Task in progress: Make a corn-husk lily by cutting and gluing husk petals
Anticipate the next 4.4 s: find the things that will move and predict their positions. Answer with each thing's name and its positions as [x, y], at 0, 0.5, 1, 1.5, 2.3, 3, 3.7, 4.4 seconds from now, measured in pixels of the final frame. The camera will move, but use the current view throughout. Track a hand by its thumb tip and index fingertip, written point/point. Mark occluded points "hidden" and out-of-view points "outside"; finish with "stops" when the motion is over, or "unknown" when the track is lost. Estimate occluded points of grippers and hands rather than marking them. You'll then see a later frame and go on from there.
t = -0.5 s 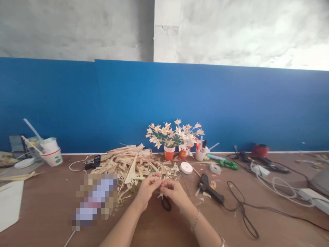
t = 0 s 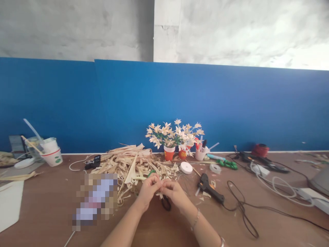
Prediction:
small corn-husk flower: [160, 193] [163, 191] [164, 186] [164, 185] [165, 182] [162, 189] stops
black hot glue gun: [207, 187] [207, 187] [207, 187] [207, 187] [207, 187] [206, 185] [212, 180] [180, 182]
left hand: [164, 182]/[158, 189] [152, 172]/[146, 165] [163, 182]/[162, 172] [165, 188]/[165, 177] [164, 182]/[165, 181] [163, 182]/[162, 180] stops
right hand: [159, 188]/[159, 194] [162, 185]/[162, 190] [163, 181]/[165, 184] [166, 178]/[165, 178] [166, 182]/[167, 184] [216, 192]/[212, 185] [216, 185]/[212, 177] [172, 187]/[172, 185]

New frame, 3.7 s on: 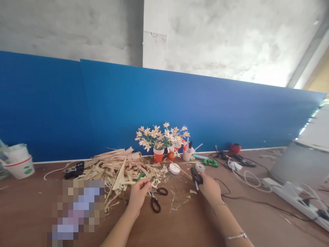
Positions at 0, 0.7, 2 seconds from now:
black hot glue gun: [197, 178] [169, 182] [166, 186]
right hand: [201, 182]/[197, 175] [162, 188]/[161, 186] [162, 190]/[164, 191]

